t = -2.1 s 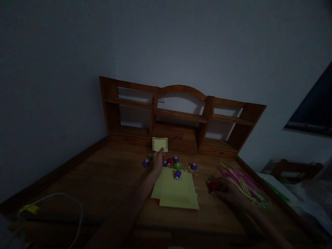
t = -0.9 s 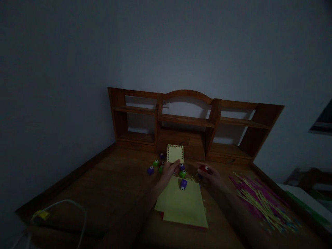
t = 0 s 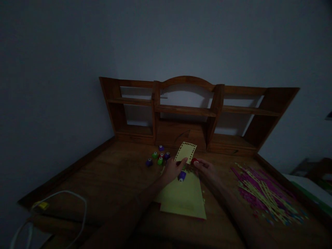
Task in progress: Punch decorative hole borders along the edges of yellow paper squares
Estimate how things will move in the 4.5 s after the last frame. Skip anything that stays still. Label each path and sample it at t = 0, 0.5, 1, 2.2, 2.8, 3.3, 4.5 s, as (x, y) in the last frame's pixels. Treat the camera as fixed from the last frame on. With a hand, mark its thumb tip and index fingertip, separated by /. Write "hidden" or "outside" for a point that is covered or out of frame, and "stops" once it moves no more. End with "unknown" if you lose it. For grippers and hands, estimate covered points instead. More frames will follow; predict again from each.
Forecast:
red craft punch: (195, 162) (196, 162) (193, 166) (192, 167) (192, 167) hidden (190, 167)
right hand: (194, 163)/(193, 162) (196, 162)/(194, 160) (191, 168)/(191, 166) stops

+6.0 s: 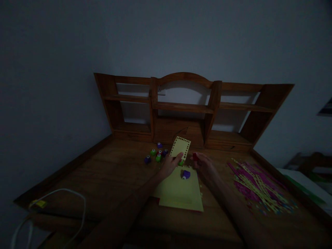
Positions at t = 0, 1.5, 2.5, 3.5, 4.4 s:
red craft punch: (195, 157) (199, 164) (198, 163) (202, 162) (202, 162)
left hand: (182, 153)/(181, 161) (189, 161)/(187, 164) (189, 159)/(186, 164) (189, 166)/(190, 161) (188, 164)/(189, 158)
right hand: (197, 156)/(194, 154) (189, 164)/(190, 164) (189, 164)/(190, 163) (192, 160)/(193, 160) (192, 160)/(192, 161)

